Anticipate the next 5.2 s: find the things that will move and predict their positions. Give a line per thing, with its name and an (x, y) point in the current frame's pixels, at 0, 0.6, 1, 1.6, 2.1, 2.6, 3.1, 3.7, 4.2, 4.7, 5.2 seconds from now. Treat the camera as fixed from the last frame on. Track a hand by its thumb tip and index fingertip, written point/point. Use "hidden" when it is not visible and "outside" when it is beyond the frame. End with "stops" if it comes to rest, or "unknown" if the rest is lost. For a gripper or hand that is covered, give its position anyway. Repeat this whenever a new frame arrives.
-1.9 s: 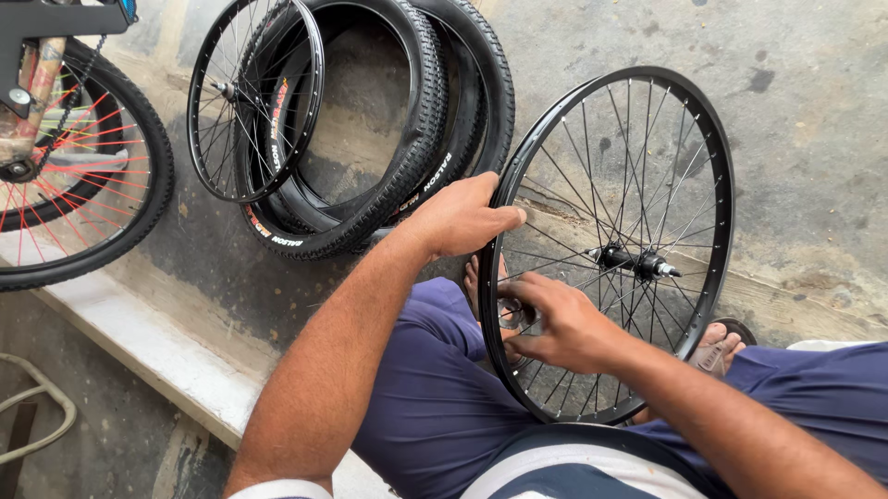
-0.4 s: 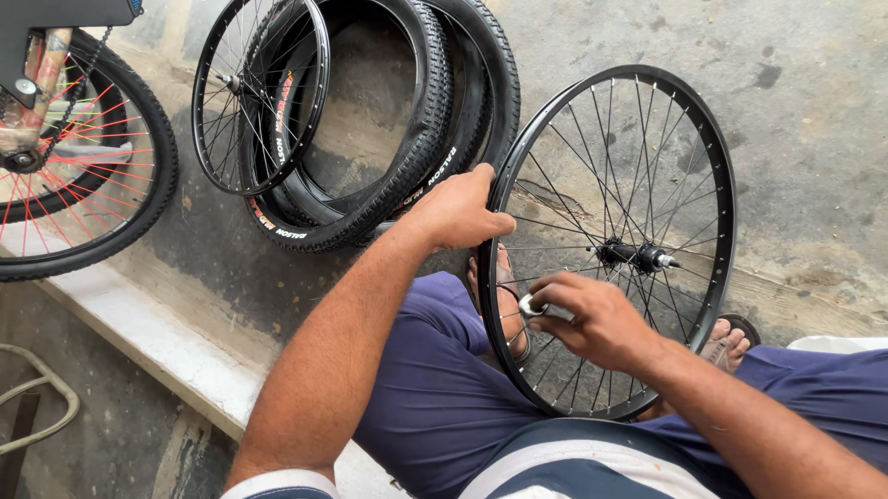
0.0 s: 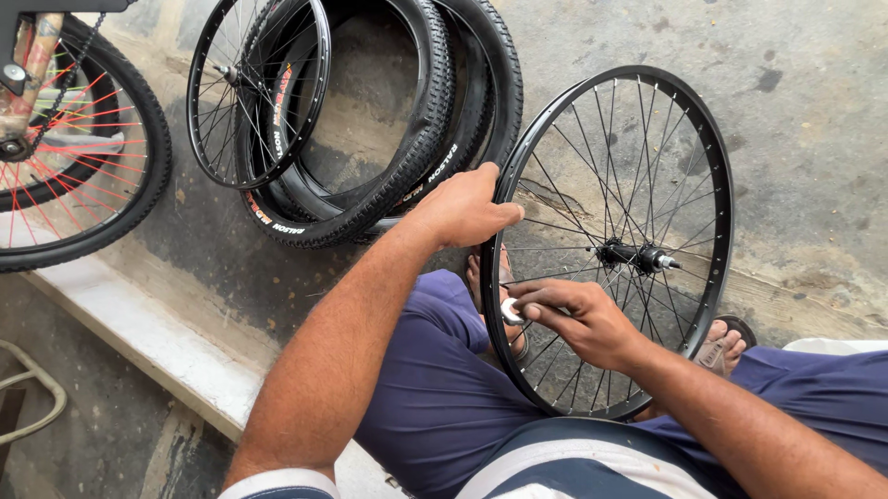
small round silver spoke wrench: (513, 310) (508, 319) (511, 323) (516, 321) (514, 313) (532, 302) (511, 302) (519, 306) (513, 299) (513, 299) (514, 307)
left hand: (517, 213)/(490, 192) (514, 215)/(488, 192) (517, 212)/(491, 190) (516, 212)/(489, 198) (525, 201)/(493, 191) (518, 201)/(499, 176) (528, 200)/(497, 193) stops
right hand: (525, 312)/(511, 303) (511, 331)/(502, 315) (513, 331)/(502, 312) (518, 329)/(511, 298) (516, 331)/(503, 302) (534, 330)/(542, 312) (515, 310)/(511, 310) (524, 311)/(524, 288) (512, 320)/(503, 292) (516, 321)/(525, 303) (516, 315)/(512, 281)

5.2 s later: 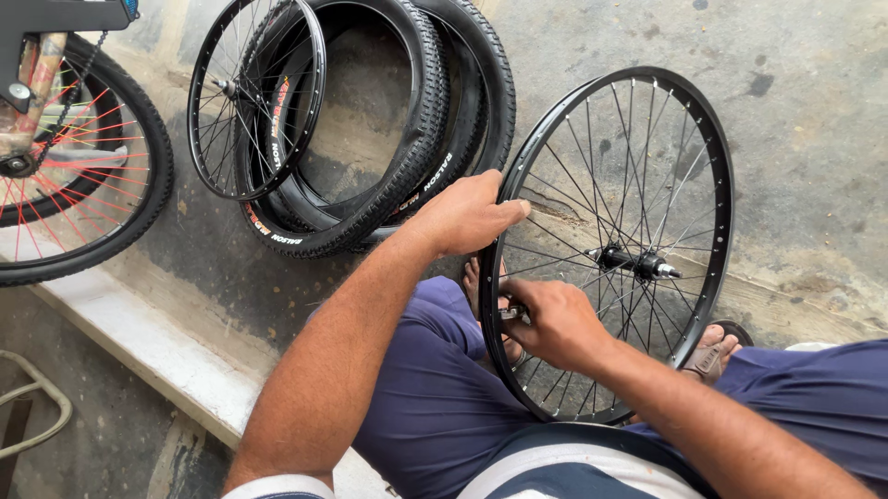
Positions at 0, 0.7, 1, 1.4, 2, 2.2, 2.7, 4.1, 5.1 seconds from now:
small round silver spoke wrench: (511, 313) (503, 314) (539, 375) (523, 342) (515, 353) (517, 351) (512, 354) (533, 301) (502, 294)
left hand: (523, 208)/(496, 204) (531, 181)/(504, 169) (515, 193)/(508, 137) (513, 199)/(506, 137) (511, 200)/(508, 139) (512, 200)/(511, 142) (514, 201)/(511, 138) (514, 210)/(509, 157) (517, 200)/(505, 167)
right hand: (513, 321)/(508, 287) (509, 335)/(513, 324) (545, 399)/(550, 386) (527, 360)/(521, 344) (512, 378)/(498, 343) (520, 371)/(525, 340) (523, 366)/(508, 330) (534, 323)/(537, 302) (509, 314)/(498, 304)

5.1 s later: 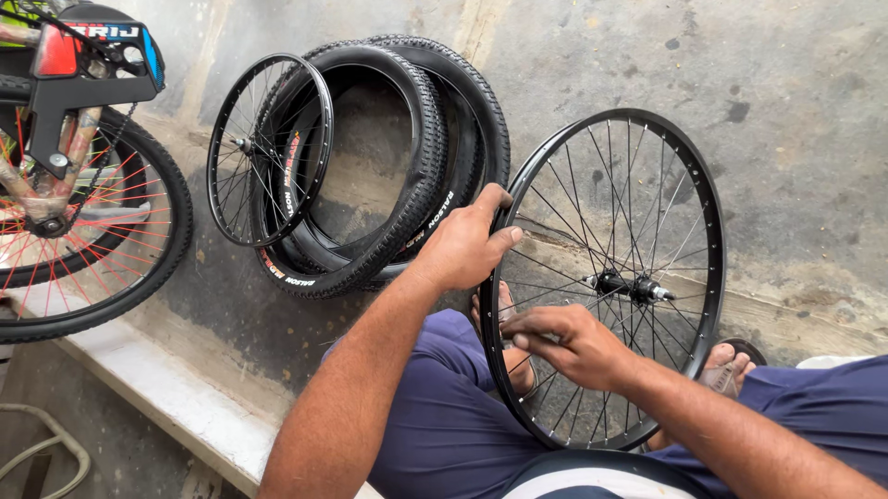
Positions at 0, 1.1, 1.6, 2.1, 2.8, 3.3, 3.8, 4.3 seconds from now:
small round silver spoke wrench: (509, 324) (521, 346) (517, 348) (513, 347) (518, 347) (520, 376) (526, 348) (524, 352)
left hand: (517, 232)/(504, 202) (523, 233)/(509, 201) (522, 235)/(510, 200) (523, 234)/(509, 201) (522, 234)/(509, 202) (533, 209)/(513, 180) (518, 236)/(511, 185) (518, 239)/(509, 187)
right hand: (518, 344)/(507, 334) (520, 362)/(527, 332) (521, 360)/(514, 326) (512, 362)/(509, 343) (517, 374)/(505, 324) (528, 401)/(526, 382) (533, 364)/(525, 348) (522, 370)/(517, 335)

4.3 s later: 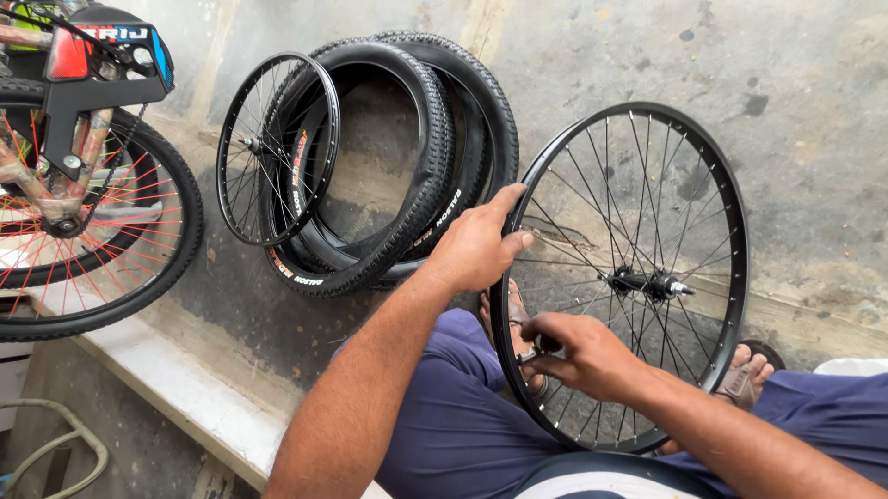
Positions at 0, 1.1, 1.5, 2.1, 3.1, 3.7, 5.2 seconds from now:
small round silver spoke wrench: (533, 352) (535, 361) (532, 357) (528, 356) (536, 359) (534, 361) (515, 334)
right hand: (531, 370)/(526, 334) (537, 376)/(520, 349) (531, 380)/(518, 351) (535, 376)/(536, 345) (536, 369)/(533, 340) (539, 365)/(526, 339) (524, 342)/(514, 333)

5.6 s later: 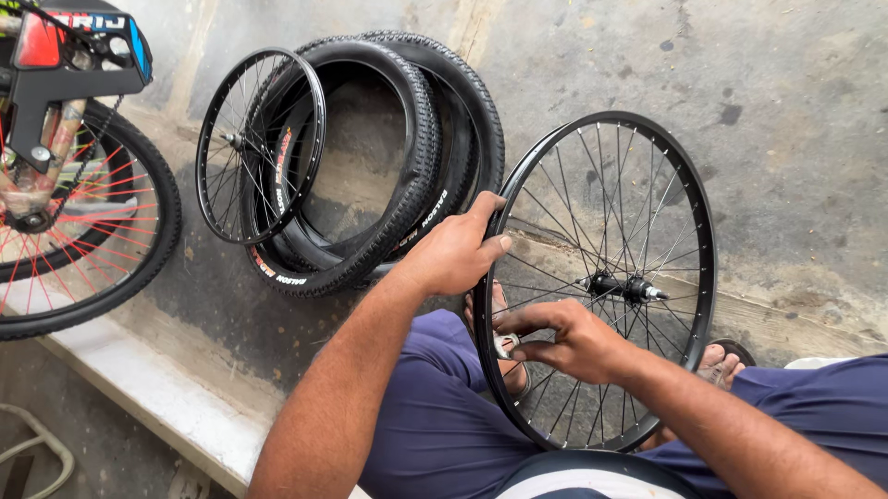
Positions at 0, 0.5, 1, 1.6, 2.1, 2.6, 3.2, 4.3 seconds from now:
small round silver spoke wrench: (506, 345) (509, 345) (510, 347) (508, 342) (508, 345) (509, 344) (529, 383) (517, 372)
left hand: (507, 240)/(500, 206) (510, 238)/(503, 203) (512, 238)/(503, 203) (511, 240)/(501, 204) (514, 238)/(504, 201) (512, 238)/(502, 202) (519, 231)/(510, 180) (512, 236)/(501, 200)
right hand: (508, 360)/(492, 331) (509, 362)/(513, 336) (515, 355)/(508, 321) (506, 362)/(506, 347) (518, 358)/(526, 337) (507, 346)/(513, 327) (537, 411)/(536, 390) (515, 385)/(509, 366)

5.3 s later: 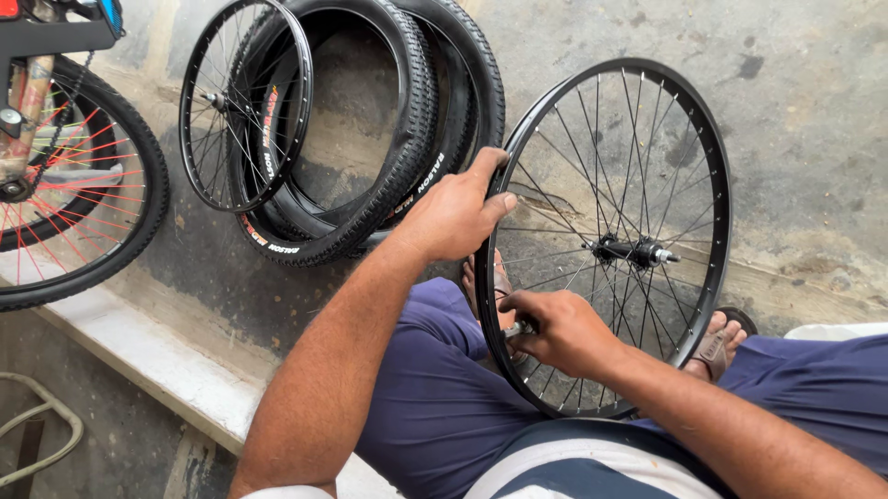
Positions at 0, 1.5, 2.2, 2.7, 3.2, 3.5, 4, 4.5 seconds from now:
small round silver spoke wrench: (516, 328) (519, 335) (522, 334) (518, 333) (518, 334) (513, 334) (513, 330) (523, 298)
left hand: (512, 197)/(504, 155) (521, 200)/(511, 154) (521, 200)/(509, 151) (520, 198)/(510, 151) (518, 198)/(509, 153) (518, 198)/(506, 152) (522, 166)/(517, 116) (505, 218)/(497, 151)
right hand: (511, 346)/(504, 308) (525, 338)/(514, 305) (521, 347)/(530, 315) (522, 336)/(516, 318) (519, 339)/(505, 309) (519, 352)/(496, 309) (517, 316)/(512, 316) (531, 316)/(526, 298)

